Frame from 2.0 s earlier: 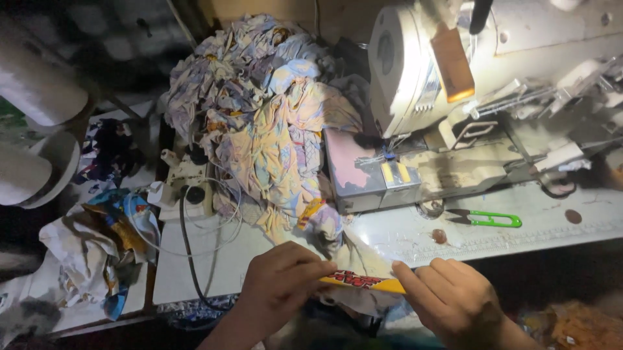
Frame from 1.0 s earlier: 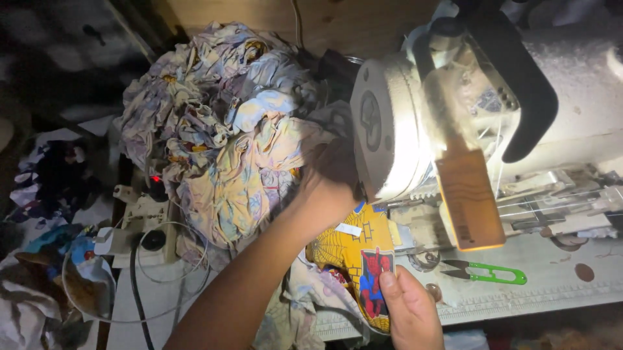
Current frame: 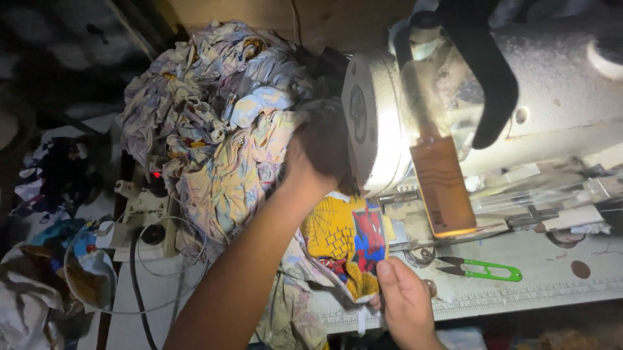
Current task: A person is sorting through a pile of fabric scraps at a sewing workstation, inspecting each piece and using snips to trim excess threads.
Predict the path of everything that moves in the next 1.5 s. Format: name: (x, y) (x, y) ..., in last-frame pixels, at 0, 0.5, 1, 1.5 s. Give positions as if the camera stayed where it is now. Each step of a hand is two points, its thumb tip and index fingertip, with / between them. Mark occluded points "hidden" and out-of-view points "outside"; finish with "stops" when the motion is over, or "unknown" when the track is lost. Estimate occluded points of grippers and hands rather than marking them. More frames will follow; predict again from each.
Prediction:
yellow Spider-Man print garment: (336, 251) (325, 234) (306, 296) (311, 318)
left hand: (351, 134)/(338, 111) (295, 269)/(289, 280) unknown
right hand: (381, 268)/(370, 288) (370, 261)/(357, 247) (302, 302)/(287, 301) (282, 343)/outside

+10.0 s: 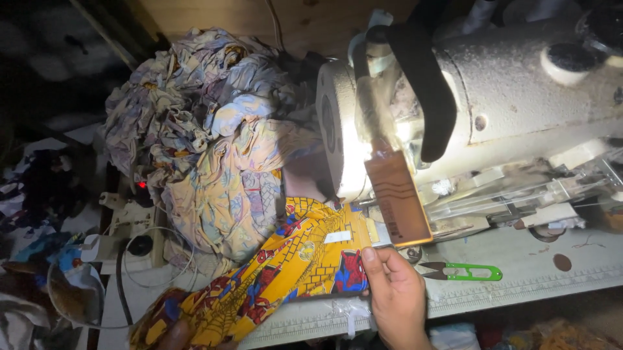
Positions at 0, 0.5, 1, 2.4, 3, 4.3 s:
yellow Spider-Man print garment: (277, 272) (331, 242) (331, 245) (252, 280) (242, 300) (247, 305)
green thread snips: (463, 272) (463, 272) (463, 272) (379, 291) (398, 298) (368, 320)
right hand: (367, 253)/(358, 268) (586, 304)/(524, 298) outside/(589, 294) (344, 305)/(341, 265) (370, 302)/(374, 255) (351, 328)/(349, 302)

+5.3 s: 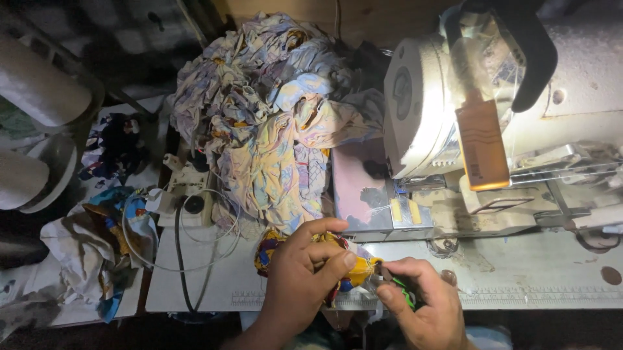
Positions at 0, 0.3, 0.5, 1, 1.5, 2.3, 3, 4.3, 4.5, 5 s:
yellow Spider-Man print garment: (331, 262) (336, 265) (342, 265) (305, 252) (338, 266) (324, 265) (323, 274) (320, 277) stops
green thread snips: (399, 288) (403, 286) (400, 287) (426, 282) (420, 327) outside outside (418, 341) stops
left hand: (352, 254)/(347, 226) (348, 252)/(343, 228) (351, 254)/(353, 250) (357, 284)/(356, 249) (327, 260)/(333, 256) (342, 308)/(335, 310) (369, 333)/(340, 314) (380, 342)/(353, 317) (380, 344)/(353, 318) (382, 349)/(355, 323)
right hand: (385, 290)/(386, 265) (387, 286)/(393, 265) (384, 286)/(390, 264) (401, 271)/(402, 269) (396, 306)/(398, 308) outside/(390, 346) (398, 349)/(400, 328) (400, 345)/(399, 337) outside/(399, 334) (403, 348)/(400, 341)

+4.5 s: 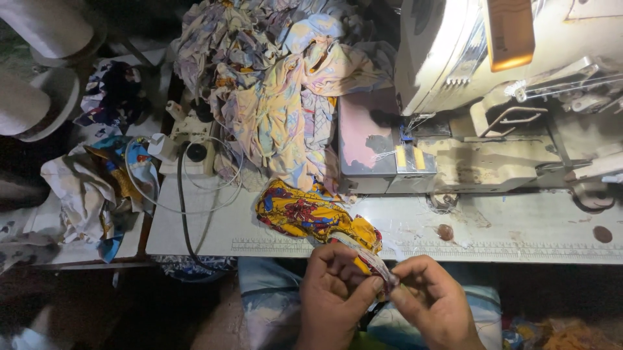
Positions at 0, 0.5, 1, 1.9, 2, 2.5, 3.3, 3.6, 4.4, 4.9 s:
yellow Spider-Man print garment: (321, 222) (322, 223) (321, 227) (325, 280) (346, 294) (367, 319) (386, 317) (382, 296) (364, 203) (365, 190)
green thread snips: (414, 287) (416, 288) (511, 254) (517, 208) stops
left hand: (378, 280)/(353, 257) (379, 285)/(354, 262) (335, 285)/(327, 257) (332, 265)/(334, 245) (351, 293)/(356, 269) (328, 300)/(337, 292) (391, 322)/(390, 295) (357, 268)/(349, 261) (384, 128)/(372, 132) (394, 114)/(405, 85)
right hand: (395, 292)/(395, 278) (399, 288)/(396, 284) (483, 240)/(500, 235) (365, 309)/(367, 270) (373, 300)/(374, 255) (421, 348)/(397, 308) (429, 303)/(436, 307) (458, 301)/(463, 304) (419, 238)/(414, 238) (410, 243)/(406, 240)

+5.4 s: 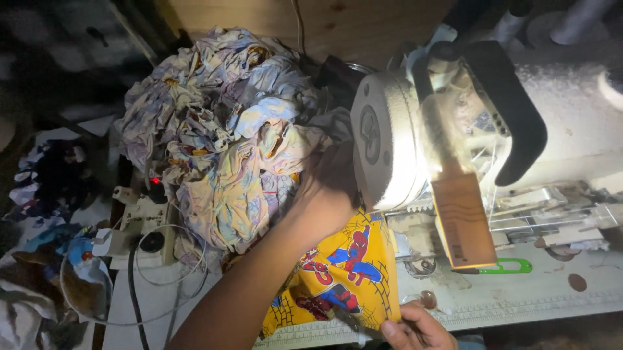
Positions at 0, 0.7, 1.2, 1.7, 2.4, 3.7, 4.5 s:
yellow Spider-Man print garment: (343, 272) (338, 269) (328, 259) (344, 297) (317, 262) (308, 252) (319, 284)
left hand: (346, 191)/(355, 177) (349, 170)/(355, 159) (327, 217)/(302, 169) outside/(293, 314) (260, 298)/(263, 237) (238, 263)/(247, 255) (233, 283)/(217, 280)
right hand: (382, 325)/(383, 309) (381, 316)/(381, 300) (387, 279)/(377, 273) (401, 341)/(395, 328) (381, 304)/(383, 292) (378, 282)/(380, 283) (390, 326)/(383, 313)

